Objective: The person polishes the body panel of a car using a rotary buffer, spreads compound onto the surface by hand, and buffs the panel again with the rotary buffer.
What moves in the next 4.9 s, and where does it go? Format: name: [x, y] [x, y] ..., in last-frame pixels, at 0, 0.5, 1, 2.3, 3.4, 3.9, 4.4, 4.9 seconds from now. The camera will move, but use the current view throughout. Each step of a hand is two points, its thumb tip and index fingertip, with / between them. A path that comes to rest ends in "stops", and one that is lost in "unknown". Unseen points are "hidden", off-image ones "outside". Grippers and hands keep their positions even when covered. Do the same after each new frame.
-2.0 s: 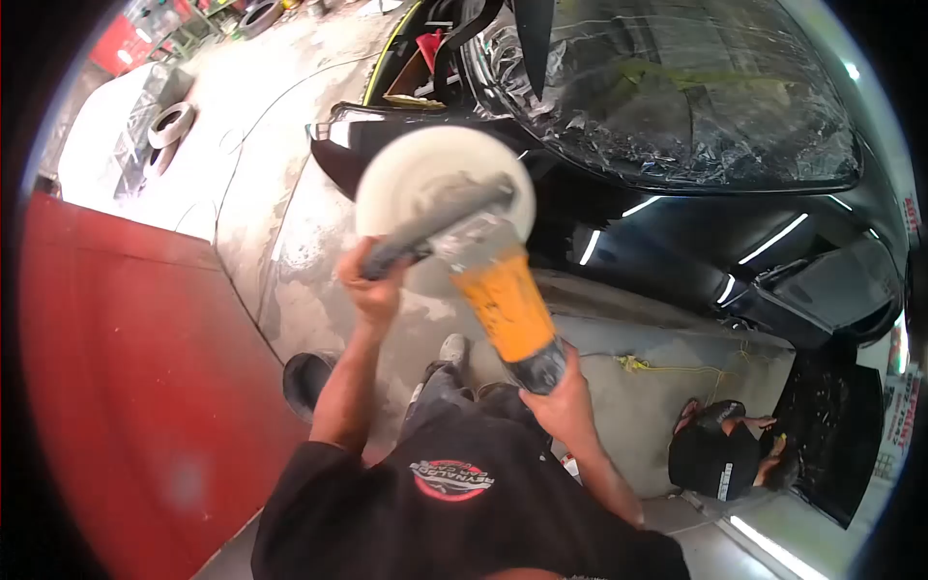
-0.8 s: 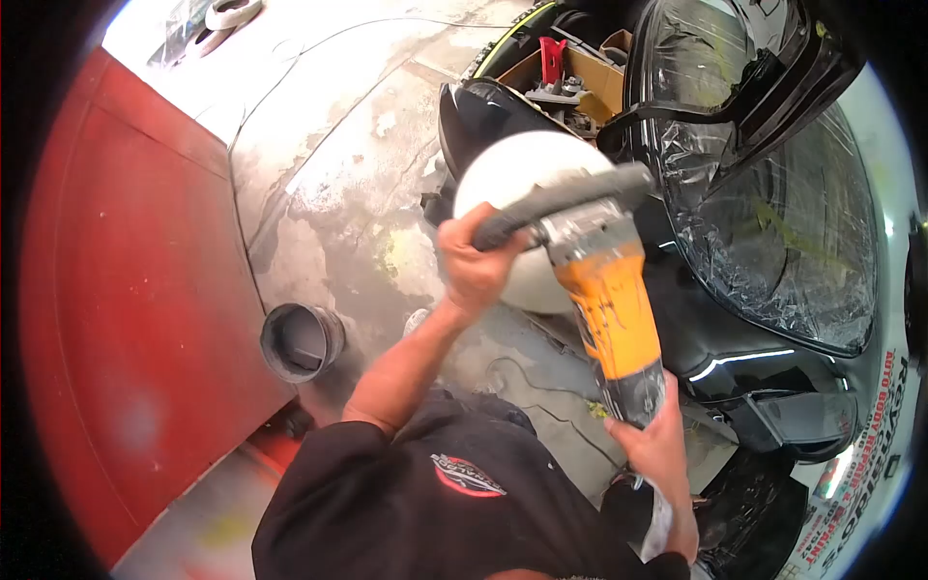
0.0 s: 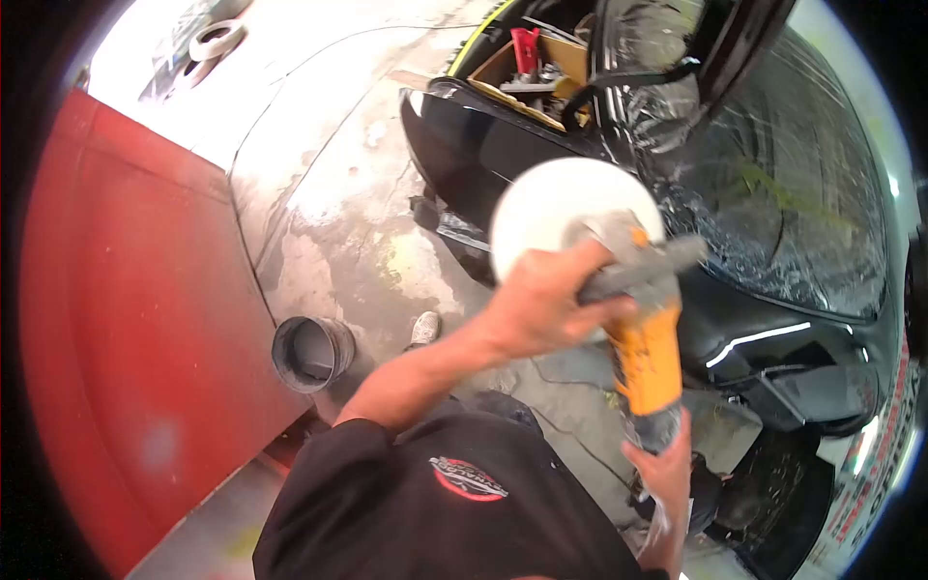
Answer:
orange rotary buffer with white pad: [635, 290] [459, 175] [557, 240] [633, 380] [673, 401] [671, 414] [711, 438] [712, 440]
left hand: [626, 306]/[612, 267] [398, 148]/[391, 141] [517, 210]/[496, 188] [614, 396]/[623, 386] [689, 419]/[701, 417] [691, 438]/[701, 438] [729, 443]/[739, 441] [729, 441]/[739, 440]
right hand: [626, 447]/[665, 401] [537, 336]/[571, 265] [569, 392]/[611, 339] [575, 465]/[612, 448] [592, 457]/[625, 444] [588, 476]/[609, 459] [632, 474]/[646, 468] [637, 479]/[654, 473]

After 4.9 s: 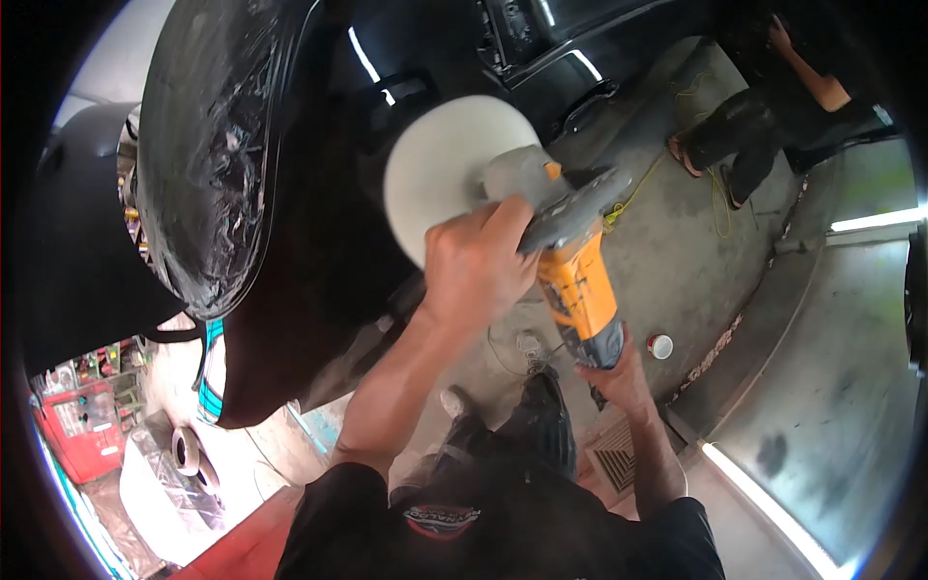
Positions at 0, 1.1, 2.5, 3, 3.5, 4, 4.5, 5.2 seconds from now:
orange rotary buffer with white pad: [558, 232] [477, 73] hidden [474, 206] [282, 391] [217, 415] [469, 255] [402, 315]
left hand: [526, 234]/[516, 222] [375, 55]/[333, 24] unknown
right hand: [576, 367]/[603, 322] [559, 278]/[595, 207] [705, 37]/outside [660, 227]/[628, 162] [442, 388]/[403, 323] [329, 408]/[302, 360] [619, 283]/[599, 222] [593, 304]/[549, 235]

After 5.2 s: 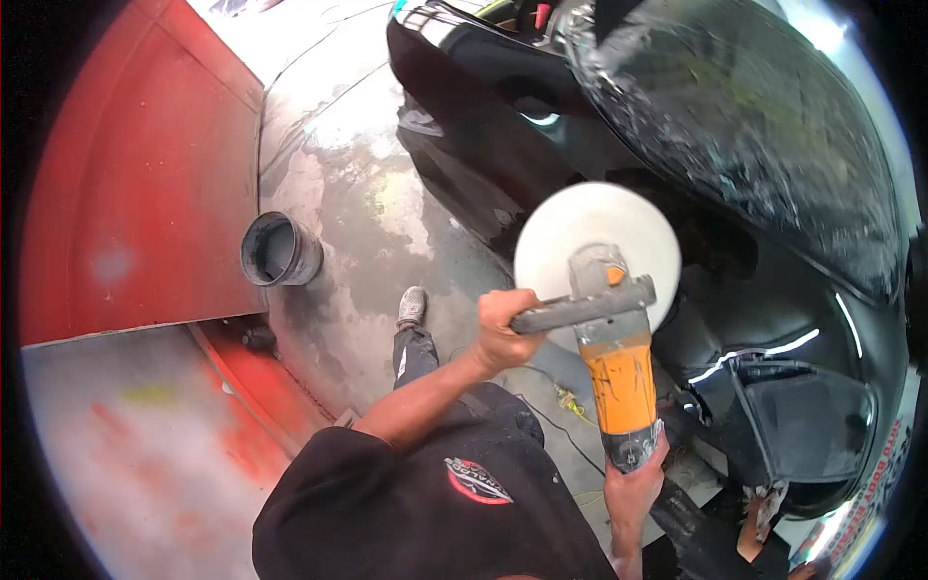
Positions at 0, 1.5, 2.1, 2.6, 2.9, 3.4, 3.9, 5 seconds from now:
orange rotary buffer with white pad: [609, 322] [584, 333] [479, 176] [367, 19] [446, 78] [521, 188] [373, 18] [626, 397]
left hand: [544, 321]/[535, 315] [520, 332]/[516, 325] [397, 163]/[387, 154] [320, 5]/[321, 13] [389, 46]/[380, 53] [459, 151]/[439, 149] [330, 12]/[330, 9] [653, 385]/[670, 383]
right hand: [615, 460]/[662, 426] [580, 458]/[628, 428] [504, 338]/[562, 296] [397, 117]/[443, 83] [460, 235]/[520, 197] [503, 369]/[561, 339] [378, 132]/[430, 89] [506, 413]/[534, 427]

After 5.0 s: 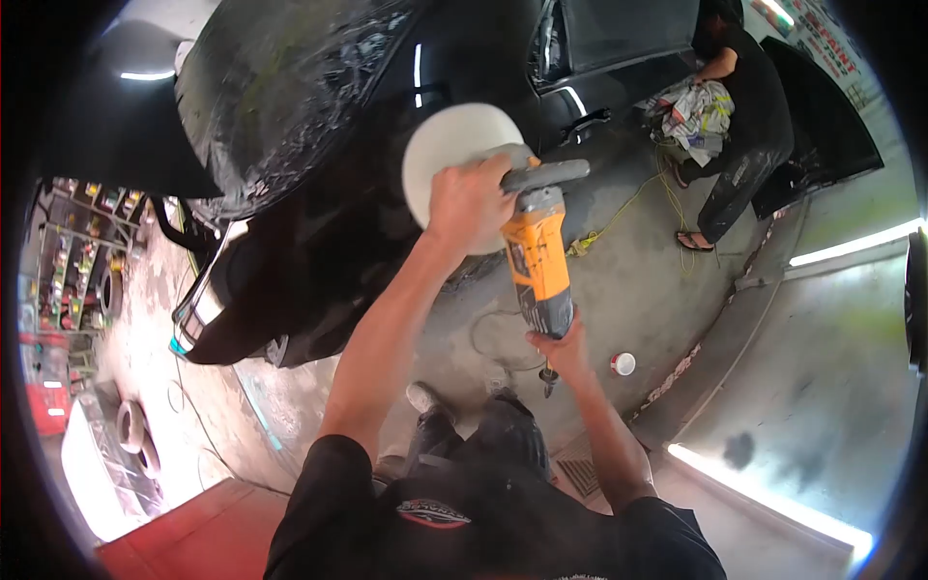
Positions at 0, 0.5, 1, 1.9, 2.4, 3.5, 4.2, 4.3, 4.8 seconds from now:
orange rotary buffer with white pad: [528, 215] [460, 287] [542, 241] [447, 338] [539, 282] [517, 308] [379, 395] [383, 388] [494, 303]
left hand: [508, 190]/[508, 172] [442, 292]/[440, 272] [552, 209]/[553, 194] [454, 335]/[450, 337] [554, 263]/[562, 256] [534, 284]/[539, 275] [382, 399]/[370, 408] [388, 392]/[374, 403] [506, 290]/[507, 283]
right hand: [531, 333]/[554, 306] [462, 396]/[490, 365] [505, 342]/[523, 321] [426, 423]/[444, 399] [492, 353]/[503, 342] [478, 363]/[488, 353] [369, 464]/[383, 443] [374, 459]/[390, 438] [449, 379]/[466, 362]

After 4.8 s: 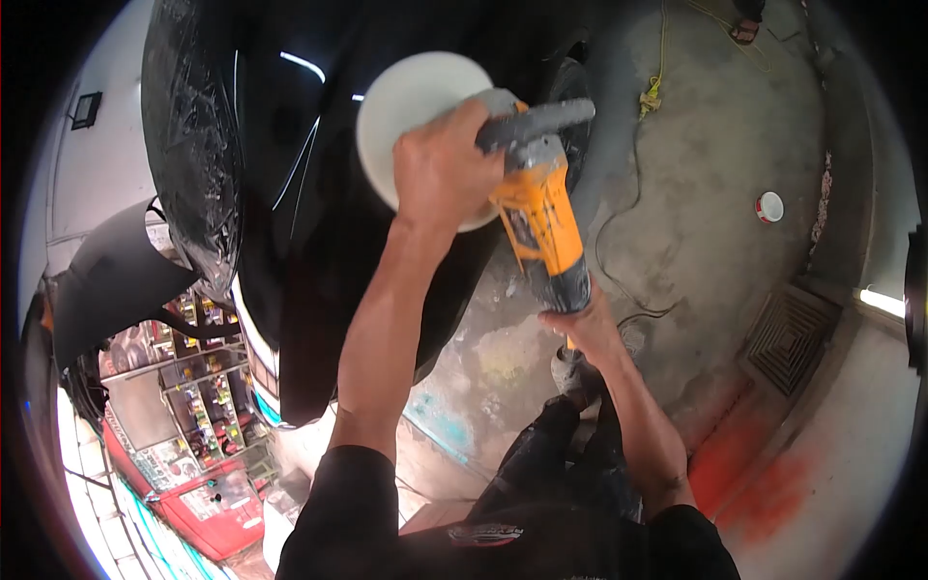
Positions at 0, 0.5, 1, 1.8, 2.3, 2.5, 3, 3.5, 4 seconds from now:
orange rotary buffer with white pad: [525, 174] [518, 127] [446, 162] [369, 146] outside outside outside [304, 316] [410, 112]
left hand: [501, 136]/[489, 123] [468, 103]/[451, 83] [372, 155]/[350, 168] [283, 171]/[265, 183] outside unknown
right hand: [543, 315]/[560, 280] [567, 284]/[588, 239] [551, 325]/[580, 264] [543, 303]/[564, 224] [597, 61]/[598, 22] outside [571, 15]/outside [444, 290]/[414, 217] [567, 186]/[553, 123]

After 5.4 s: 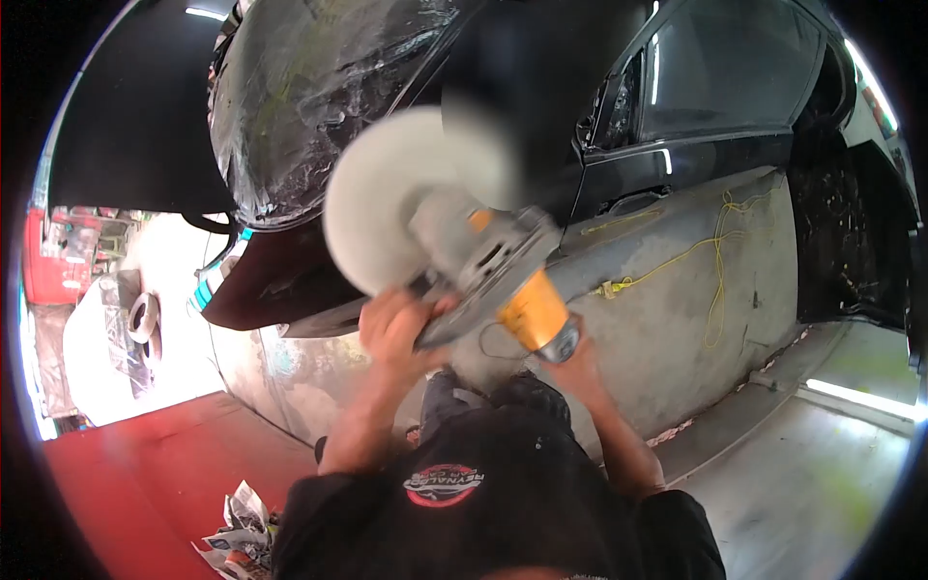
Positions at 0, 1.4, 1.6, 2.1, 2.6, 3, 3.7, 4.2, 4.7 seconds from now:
orange rotary buffer with white pad: [497, 268] [552, 312] [535, 328] [554, 312] [605, 289] [483, 312] [259, 321] [496, 295] [711, 59]
left hand: [455, 305]/[430, 315] [528, 328]/[521, 326] [516, 344]/[510, 345] [536, 326]/[530, 328] [584, 305]/[579, 297] [422, 336]/[410, 346] [221, 350]/[221, 353] [447, 318]/[422, 332] outside
right hand: [533, 356]/[559, 312] [571, 402]/[594, 369] [551, 410]/[572, 376] [558, 394]/[580, 364] [605, 377]/[633, 348] [554, 403]/[575, 359] [350, 382]/[356, 335] [524, 394]/[556, 361] [659, 242]/[695, 202]

